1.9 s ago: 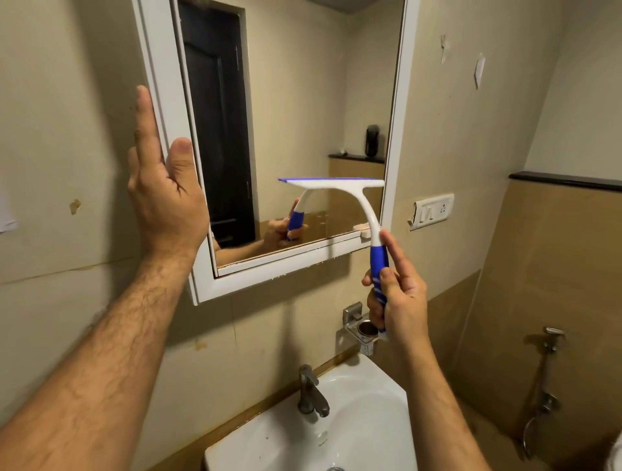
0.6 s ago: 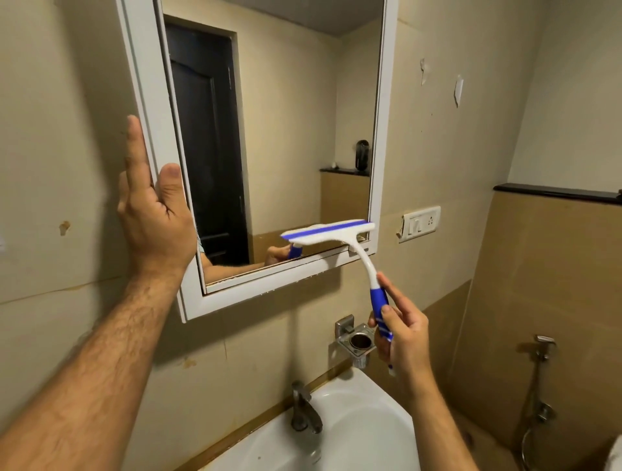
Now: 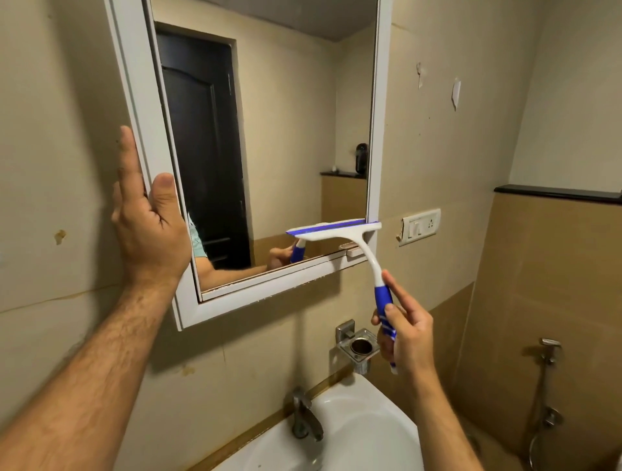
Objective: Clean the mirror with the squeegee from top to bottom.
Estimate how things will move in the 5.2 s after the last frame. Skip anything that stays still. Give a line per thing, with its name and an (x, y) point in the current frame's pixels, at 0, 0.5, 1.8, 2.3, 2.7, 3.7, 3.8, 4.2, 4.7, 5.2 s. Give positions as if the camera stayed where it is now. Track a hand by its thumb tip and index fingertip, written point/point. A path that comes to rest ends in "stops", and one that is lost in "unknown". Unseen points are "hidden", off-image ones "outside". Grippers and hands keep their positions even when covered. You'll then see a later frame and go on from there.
white and blue squeegee: (373, 260) (370, 268) (325, 256) (319, 285) (311, 286) (302, 306) (305, 288) (299, 314) (297, 316) (309, 307)
left hand: (157, 173)/(118, 130) (160, 176)/(127, 141) (157, 177)/(124, 138) (158, 182)/(129, 146) (153, 183)/(127, 146) (151, 186)/(126, 150) stops
right hand: (386, 302)/(383, 274) (382, 312)/(380, 283) (338, 310)/(336, 277) (334, 338)/(331, 306) (332, 342)/(325, 307) (328, 357)/(317, 323) (325, 343)/(317, 309) (321, 363)/(312, 331) (315, 366)/(307, 335) (325, 357)/(317, 325)

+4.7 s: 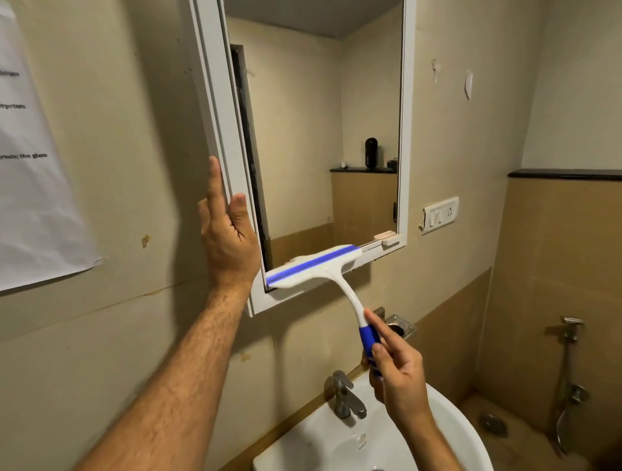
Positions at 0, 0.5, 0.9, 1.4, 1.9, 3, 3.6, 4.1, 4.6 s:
white and blue squeegee: (353, 298) (362, 290) (369, 235) (397, 221) (409, 229) (356, 31) outside (341, 202) (339, 200)
left hand: (232, 193)/(208, 164) (234, 194)/(210, 164) (237, 198)/(216, 167) (236, 196)/(212, 164) (234, 194)/(212, 160) (213, 76)/(194, 39) (215, 81)/(194, 41) (191, 84)/(187, 48) (205, 120)/(194, 88)
right hand: (372, 340)/(365, 313) (380, 332)/(372, 304) (384, 278)/(380, 250) (410, 259)/(408, 233) (424, 263)/(420, 242) (364, 97)/(365, 54) (334, 43)/outside (352, 255)/(347, 219) (350, 252)/(350, 215)

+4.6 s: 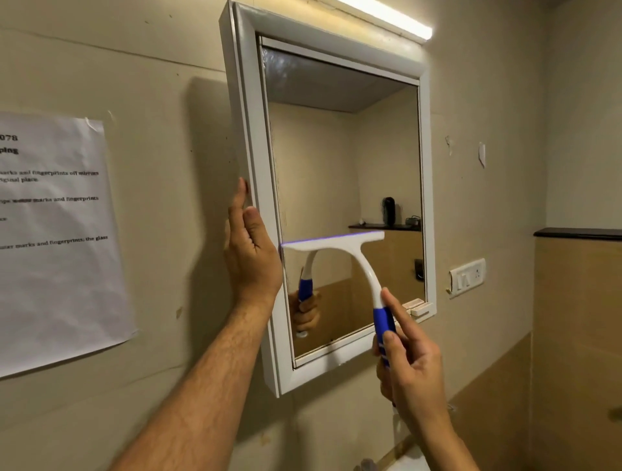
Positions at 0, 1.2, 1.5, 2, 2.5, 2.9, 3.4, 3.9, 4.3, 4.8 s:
white and blue squeegee: (370, 277) (379, 335) (384, 365) (388, 366) (389, 376) (386, 372) (386, 373) (391, 371) (420, 276) (434, 246)
left hand: (248, 208)/(240, 180) (247, 241)/(237, 234) (245, 258)/(236, 253) (245, 261)/(235, 255) (245, 261)/(237, 253) (246, 262)/(235, 256) (247, 262)/(236, 256) (248, 262)/(239, 254) (248, 264)/(249, 259) (251, 201)/(250, 209)
right hand: (382, 331)/(382, 294) (395, 398)/(394, 356) (405, 426)/(404, 386) (396, 422)/(401, 388) (398, 426)/(404, 399) (395, 425)/(400, 398) (398, 422)/(401, 398) (402, 417)/(405, 396) (424, 309)/(429, 291) (436, 278)/(440, 262)

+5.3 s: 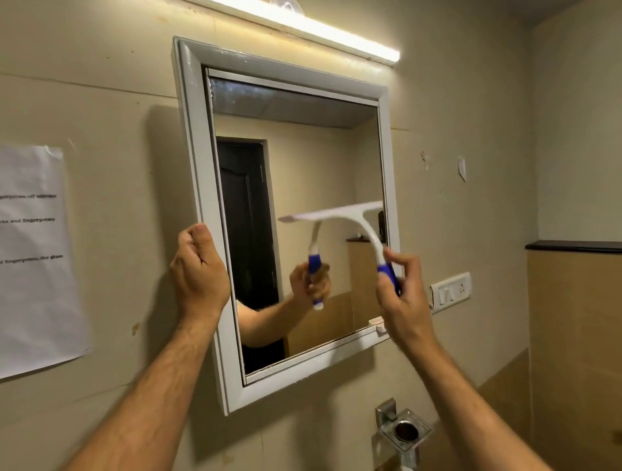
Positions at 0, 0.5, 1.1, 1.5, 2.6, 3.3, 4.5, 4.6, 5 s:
white and blue squeegee: (373, 238) (367, 184) (378, 240) (388, 300) (375, 323) (303, 127) (314, 297) (317, 316) (322, 344)
left hand: (192, 227)/(203, 233) (192, 229)/(203, 234) (194, 230)/(206, 237) (194, 233)/(208, 241) (189, 240)/(200, 244) (193, 240)/(200, 233) (195, 247)/(214, 251) (196, 250)/(216, 247) (195, 261)/(211, 258)
right hand: (378, 272)/(382, 257) (368, 213)/(375, 198) (378, 273)/(387, 256) (389, 333)/(394, 317) (375, 361)/(382, 342) (304, 157)/(312, 139) (313, 341)/(321, 322) (315, 359)/(319, 342) (321, 390)/(324, 371)

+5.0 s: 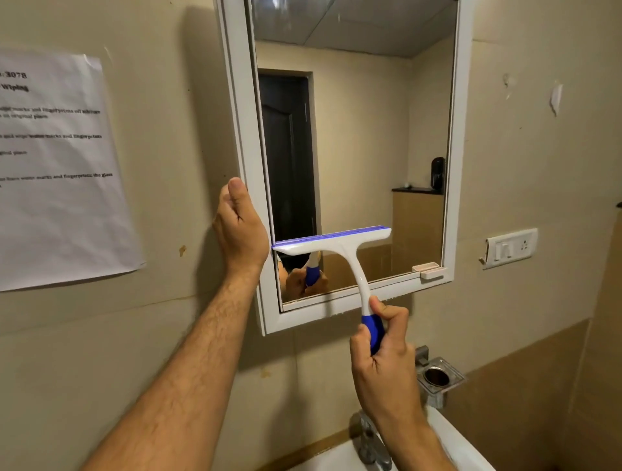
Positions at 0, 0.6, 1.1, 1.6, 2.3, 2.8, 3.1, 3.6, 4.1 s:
white and blue squeegee: (362, 281) (364, 313) (367, 330) (389, 268) (391, 326) (414, 318) (426, 284) (441, 305) (438, 305)
left hand: (234, 184)/(251, 185) (239, 222)/(236, 212) (239, 228)/(238, 219) (239, 231)/(238, 224) (236, 233)/(236, 225) (235, 232)/(239, 225) (235, 234)/(242, 228) (256, 227)/(249, 227) (271, 228)/(251, 225)
right hand: (357, 325)/(362, 307) (365, 363)/(372, 341) (372, 377)/(377, 355) (390, 310)/(396, 288) (396, 367)/(402, 349) (416, 357)/(424, 339) (431, 320)/(436, 303) (447, 343)/(450, 325) (442, 342)/(448, 327)

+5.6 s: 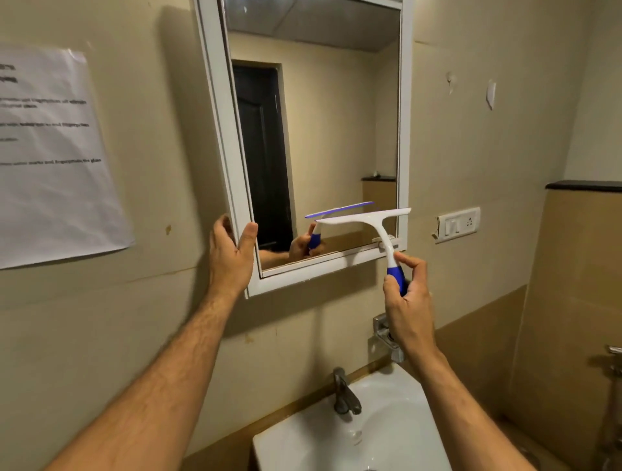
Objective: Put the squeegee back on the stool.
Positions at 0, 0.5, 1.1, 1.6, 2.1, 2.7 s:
white and blue squeegee: (386, 242) (292, 344) outside outside outside outside
left hand: (251, 220)/(226, 213) (155, 419)/(128, 375) outside outside outside outside
right hand: (387, 275)/(395, 256) (291, 394)/(299, 363) outside outside outside outside

